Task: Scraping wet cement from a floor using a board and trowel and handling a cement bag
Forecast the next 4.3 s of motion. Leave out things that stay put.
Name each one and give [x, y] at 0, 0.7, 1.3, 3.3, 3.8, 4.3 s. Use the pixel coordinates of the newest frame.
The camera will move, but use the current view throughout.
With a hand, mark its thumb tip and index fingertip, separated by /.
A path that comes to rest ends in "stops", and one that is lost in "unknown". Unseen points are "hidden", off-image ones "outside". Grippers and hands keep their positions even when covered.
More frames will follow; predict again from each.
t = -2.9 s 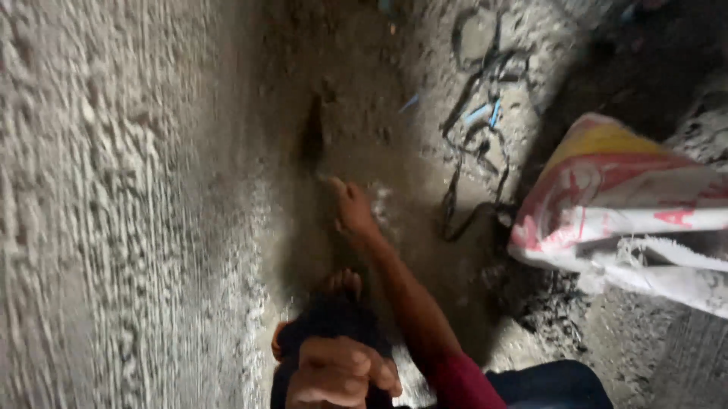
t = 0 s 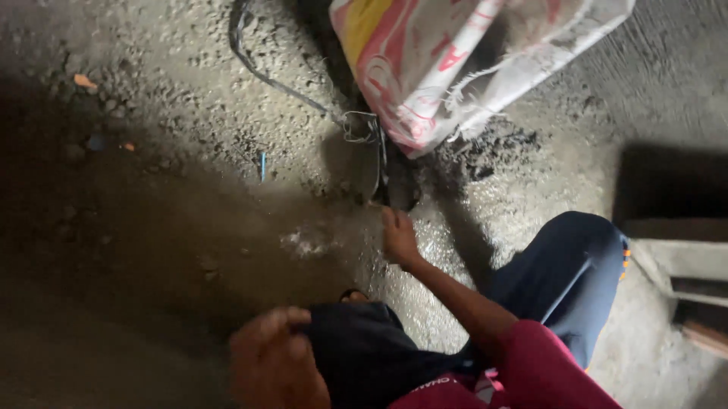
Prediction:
metal trowel: [379, 182] [224, 166] [435, 216] [445, 192] [531, 208] [519, 195]
tangle of black straps: [341, 119] [415, 151] [526, 199] [531, 177] [630, 184] [661, 187]
left hand: [294, 342]/[287, 322] [336, 357]/[302, 327] [531, 353]/[505, 330] [395, 316]/[395, 293] [624, 221]/[638, 197] [518, 121]/[525, 87]
right hand: [386, 209]/[382, 219] [267, 214]/[267, 214] [458, 230]/[455, 240] [472, 219]/[460, 205] [568, 203]/[553, 204] [544, 205]/[535, 214]

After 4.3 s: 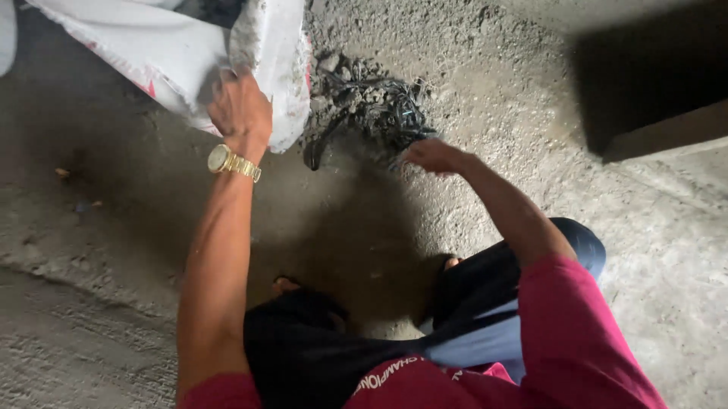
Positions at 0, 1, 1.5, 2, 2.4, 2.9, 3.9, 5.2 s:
metal trowel: [375, 151] [318, 154] [357, 118] [384, 125] [434, 111] [470, 132] [373, 95] outside
white woven cement sack: [193, 57] outside outside outside outside outside outside [183, 6]
tangle of black straps: [375, 114] [382, 71] [376, 42] [375, 53] [375, 53] [375, 53] [350, 45] outside
left hand: [248, 97]/[236, 66] [260, 68]/[233, 20] [243, 76]/[242, 58] [241, 42]/[238, 4] [236, 18]/outside outside [179, 56]/[166, 85] [206, 67]/[209, 84]
right hand: [402, 154]/[410, 164] [338, 153]/[347, 161] [381, 123]/[385, 140] [422, 153]/[422, 150] [453, 171]/[456, 156] [466, 175]/[476, 164] [369, 122]/[374, 123] outside/[225, 5]

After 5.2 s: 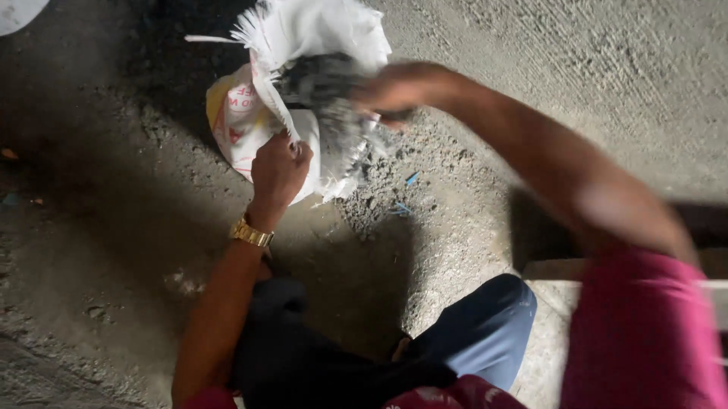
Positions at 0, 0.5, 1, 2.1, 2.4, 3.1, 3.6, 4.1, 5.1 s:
metal trowel: [330, 97] [384, 71] [369, 262] [377, 114] [401, 185] [433, 52] [387, 114] [419, 276] [394, 191]
white woven cement sack: [301, 97] [304, 104] [318, 107] [322, 87] [319, 91] [319, 98] [322, 104] [309, 98] [327, 98]
tangle of black straps: [316, 89] [339, 117] [342, 116] [324, 92] [312, 90] stops
left hand: [303, 145]/[295, 156] [293, 139]/[291, 139] [353, 161]/[311, 160] [328, 166]/[325, 173] [320, 166]/[312, 177] [336, 173]/[326, 183] [325, 162]/[316, 173] [328, 132]/[319, 143] [346, 159]/[342, 170]
right hand: [362, 108]/[367, 125] [439, 125]/[428, 109] [396, 279]/[396, 281] [408, 200]/[408, 170] [409, 206]/[403, 208] [435, 130]/[432, 129] [421, 162]/[420, 155] [408, 322]/[417, 301] [390, 205]/[388, 210]

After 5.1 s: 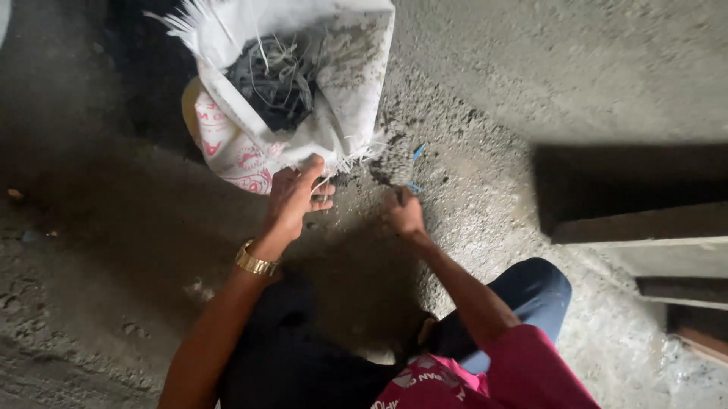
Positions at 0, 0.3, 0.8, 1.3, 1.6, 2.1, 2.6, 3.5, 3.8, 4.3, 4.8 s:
metal trowel: [389, 176] [434, 140] [285, 99] [449, 179] [414, 159] [349, 170] [427, 148] [461, 157] [436, 198] [449, 151] [392, 156]
white woven cement sack: [290, 91] [282, 94] [279, 91] [287, 87] [281, 93] [293, 93] [282, 91] [301, 102] [307, 105] [318, 97] [308, 92]
left hand: [322, 157]/[323, 168] [318, 162]/[320, 165] [315, 163]/[321, 173] [305, 141]/[306, 156] [304, 141]/[308, 147] [300, 147]/[304, 153] [322, 155]/[327, 161] [303, 148]/[299, 159] [311, 153]/[309, 163] [308, 158]/[307, 171] [309, 143]/[311, 153]
right hand: [386, 193]/[386, 197] [440, 180]/[440, 186] [369, 142]/[371, 147] [442, 211]/[450, 212] [411, 193]/[418, 190] [349, 187]/[355, 181] [443, 190]/[446, 187] [444, 210]/[456, 204] [410, 238]/[416, 231] [476, 183]/[478, 168] [401, 189]/[401, 194]

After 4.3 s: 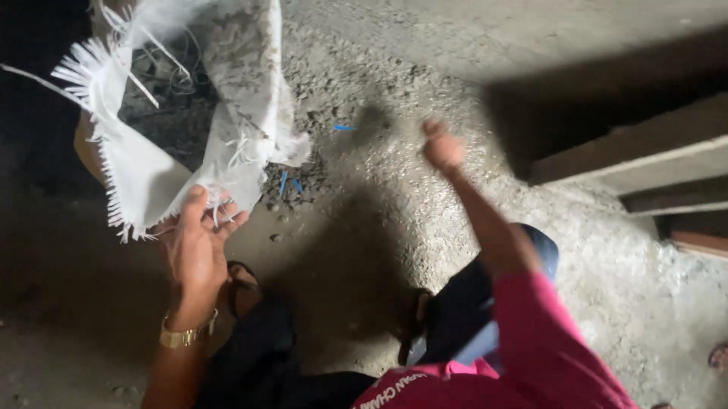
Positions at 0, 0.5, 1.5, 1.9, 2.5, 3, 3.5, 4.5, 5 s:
metal trowel: [392, 117] [328, 142] [340, 158] [278, 175] [333, 160] [293, 105] [280, 63] [324, 175] [292, 200]
white woven cement sack: [188, 114] [171, 112] [171, 130] [167, 122] [138, 144] [151, 150] [148, 164] [152, 157] [189, 131]
left hand: [202, 187]/[208, 201] [196, 171]/[204, 180] [188, 174]/[202, 185] [203, 181]/[218, 187] [179, 241]/[182, 233] [119, 146]/[89, 151] [65, 155]/[69, 161] [197, 302]/[151, 268] [209, 219]/[202, 191]
right hand: [429, 144]/[428, 127] [347, 175]/[350, 179] [337, 204]/[350, 189] [281, 200]/[288, 192] [345, 208]/[354, 198] [347, 169]/[357, 169] [363, 101]/[365, 117] [346, 183]/[351, 188] [310, 199]/[317, 203]

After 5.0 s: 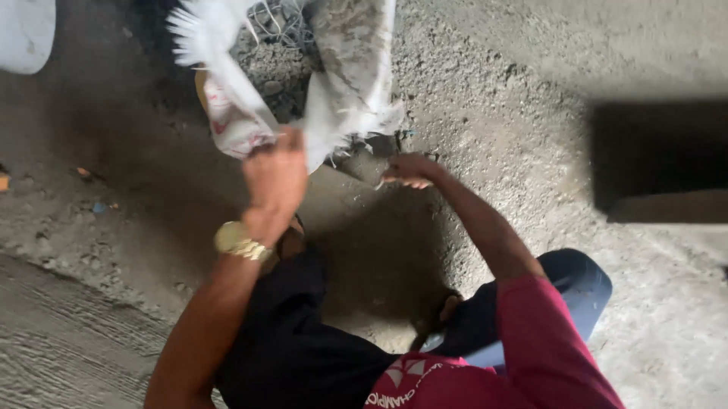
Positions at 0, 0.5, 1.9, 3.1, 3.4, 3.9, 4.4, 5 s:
metal trowel: [362, 168] [363, 173] [386, 102] [435, 147] [432, 82] [445, 96] [416, 55] outside
white woven cement sack: [296, 80] [215, 74] [207, 78] [280, 50] [281, 53] [281, 53] [260, 71] [284, 72]
crumpled brown scrap: hidden hidden [402, 83] [421, 88] [417, 56] [398, 93] [184, 141] hidden
left hand: [292, 161]/[292, 135] [178, 165]/[185, 145] [145, 183]/[157, 189] [317, 153]/[311, 128] [314, 158]/[304, 125] [230, 21]/outside [215, 8]/[195, 3] outside
right hand: [379, 171]/[384, 176] [388, 182]/[396, 187] [397, 122]/[402, 134] [457, 179]/[463, 168] [427, 110]/[440, 107] [459, 113]/[477, 112] [469, 73]/[500, 73] [405, 16]/[404, 31]

